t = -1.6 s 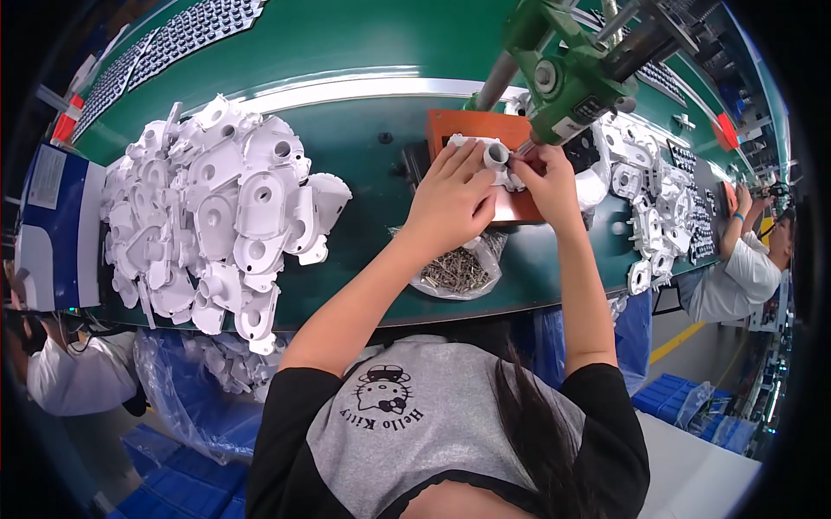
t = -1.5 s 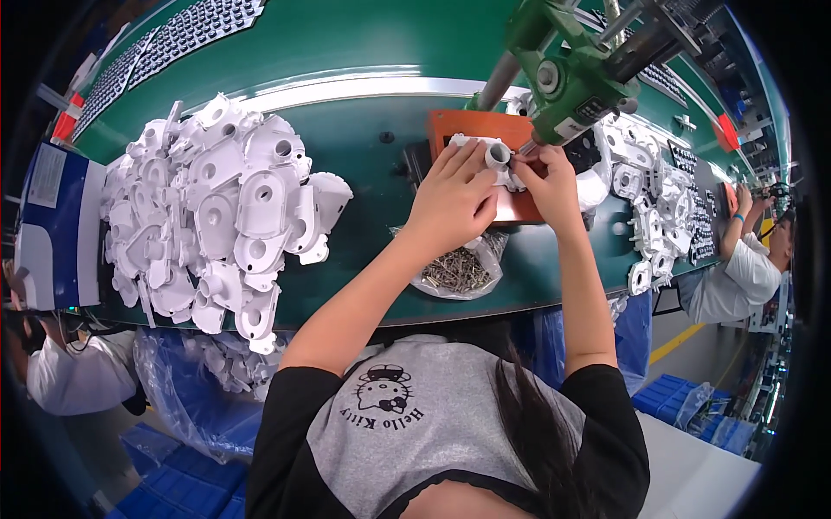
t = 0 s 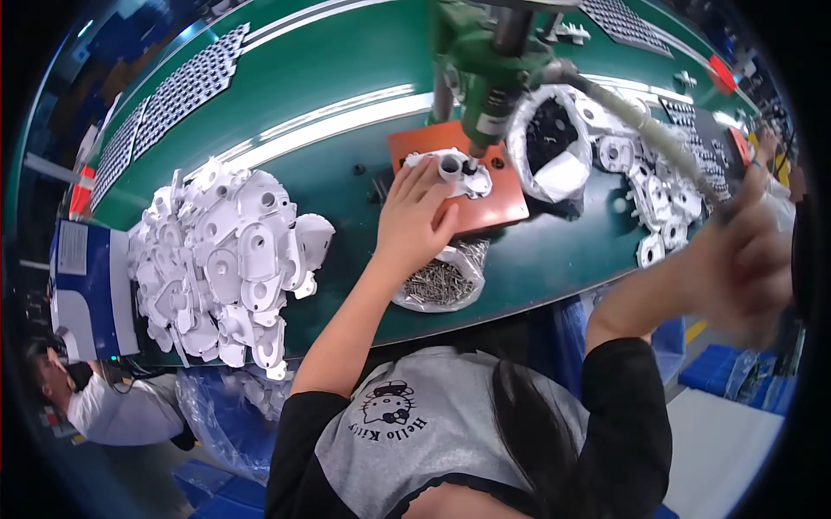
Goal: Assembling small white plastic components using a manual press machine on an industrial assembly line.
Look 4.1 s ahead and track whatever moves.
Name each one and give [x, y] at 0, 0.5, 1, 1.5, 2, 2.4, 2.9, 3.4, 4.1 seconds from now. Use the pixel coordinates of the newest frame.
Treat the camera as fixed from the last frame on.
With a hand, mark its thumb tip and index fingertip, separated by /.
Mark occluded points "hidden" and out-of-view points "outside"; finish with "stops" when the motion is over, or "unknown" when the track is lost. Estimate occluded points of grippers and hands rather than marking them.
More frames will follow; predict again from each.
white plastic housing assembly: [452, 174] [479, 216] [461, 208] [346, 182] [202, 201] stops
press lever with red knob: [643, 126] [678, 119] outside stops
white plastic base with pegs: hidden hidden hidden [661, 265] [662, 258] [665, 269] [601, 238] [499, 256] [486, 266]
white plastic cover with tube: hidden hidden hidden hidden hidden hidden [290, 233] [309, 230] [326, 209]
left hand: [450, 206]/[447, 187] [448, 214]/[440, 178] [433, 194]/[423, 149] [379, 123]/[370, 108] [269, 239]/[240, 236] [273, 235]/[248, 230] [280, 240]/[265, 243] [281, 215]/[266, 230] [314, 198]/[311, 173]
right hand: [716, 261]/[705, 255] [766, 221]/[769, 145] [654, 213]/[660, 189] [649, 259]/[671, 250] [648, 248]/[667, 256] [657, 269]/[675, 276] [598, 252]/[614, 234] [500, 288]/[514, 250] [490, 297]/[499, 259]

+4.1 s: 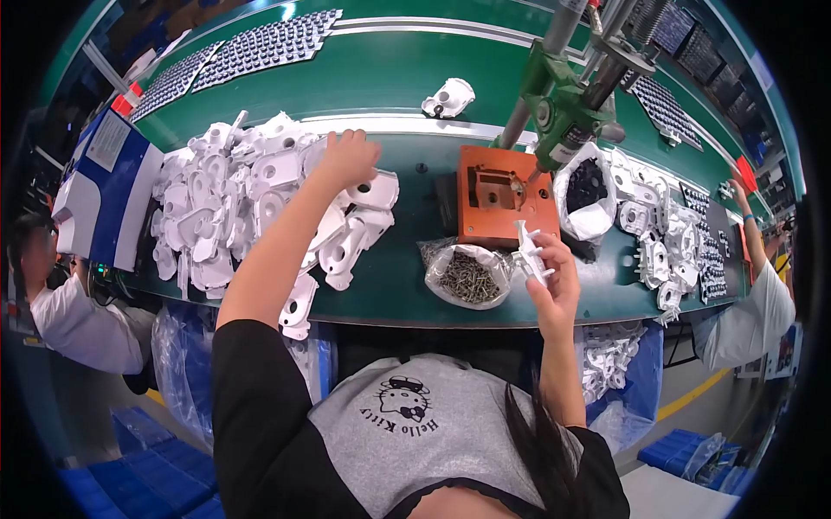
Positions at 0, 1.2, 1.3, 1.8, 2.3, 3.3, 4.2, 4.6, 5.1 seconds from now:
white plastic base with pegs: [530, 254] [522, 225] [519, 228] [528, 247] [549, 288] [527, 202] stops
white plastic cover with tube: [373, 191] [508, 209] [504, 212] [512, 229] [537, 266] [513, 186] stops
left hand: [366, 176]/[370, 154] [507, 237]/[507, 227] [506, 244]/[504, 232] [516, 262]/[517, 242] [509, 291]/[528, 276] [505, 223]/[507, 203] [504, 223]/[508, 203] unknown
right hand: [529, 280]/[540, 252] [533, 230]/[519, 209] [530, 232]/[514, 214] [534, 237]/[514, 226] [542, 252]/[518, 282] [578, 175]/[581, 173] [529, 189]/[537, 166] [488, 296]/[489, 289] [481, 301]/[483, 293]

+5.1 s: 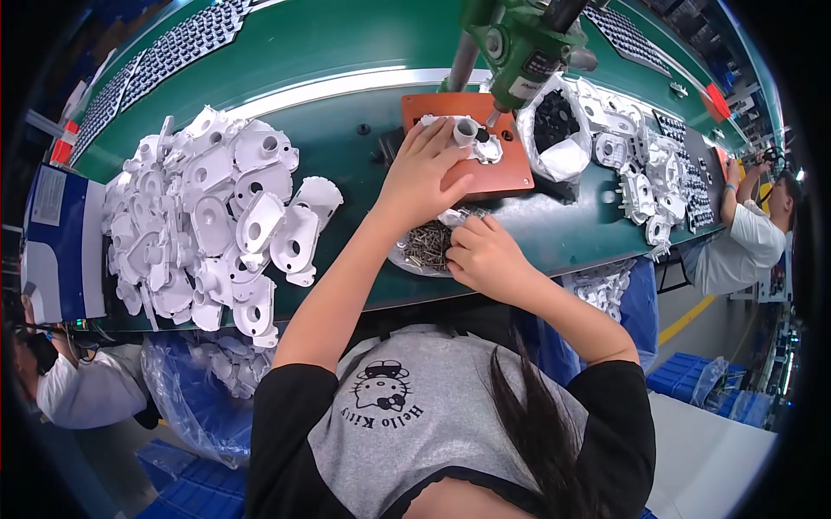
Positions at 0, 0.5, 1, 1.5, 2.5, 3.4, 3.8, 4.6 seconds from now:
press lever with red knob: hidden hidden hidden hidden [645, 107] [593, 18] stops
white plastic base with pegs: [486, 151] [487, 149] [484, 147] hidden [486, 137] [427, 72] [375, 40] [375, 40]
white plastic cover with tube: [464, 134] [464, 132] [461, 130] hidden [464, 122] [420, 54] [369, 34] [369, 34]
white plastic base with pegs: hidden hidden hidden hidden [625, 183] [634, 190] [637, 192] [552, 197]
right hand: [454, 265]/[455, 257] [454, 256]/[458, 251] [501, 129]/[498, 131] [496, 128]/[496, 130] [700, 199]/[686, 192] [638, 166]/[636, 153] [631, 204]/[637, 201] [568, 217]/[552, 178]

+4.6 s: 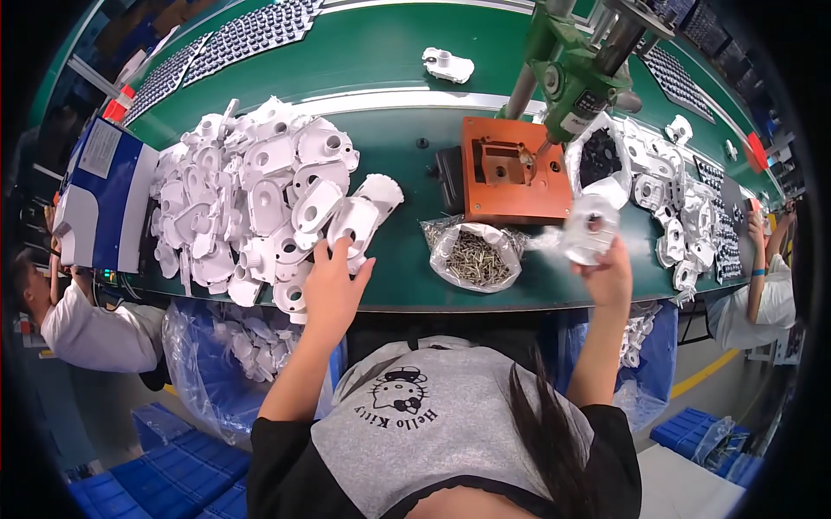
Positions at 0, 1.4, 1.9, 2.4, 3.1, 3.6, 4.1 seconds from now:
white plastic base with pegs: [590, 231] [466, 243] [504, 194] [530, 169] [533, 176] [531, 175] [537, 179]
white plastic cover with tube: [352, 226] [437, 237] [497, 183] [515, 154] stops
left hand: [367, 263]/[347, 240] [440, 258]/[426, 214] [483, 213]/[481, 200] [508, 177]/[515, 166] [513, 195]/[517, 174] [516, 193]/[519, 172] [513, 188]/[519, 174]
right hand: [601, 251]/[591, 212] [478, 230]/[460, 192] [578, 182]/[577, 164] [573, 172]/[574, 168] [550, 161]/[552, 149] [540, 185]/[540, 172] [479, 279]/[483, 268]

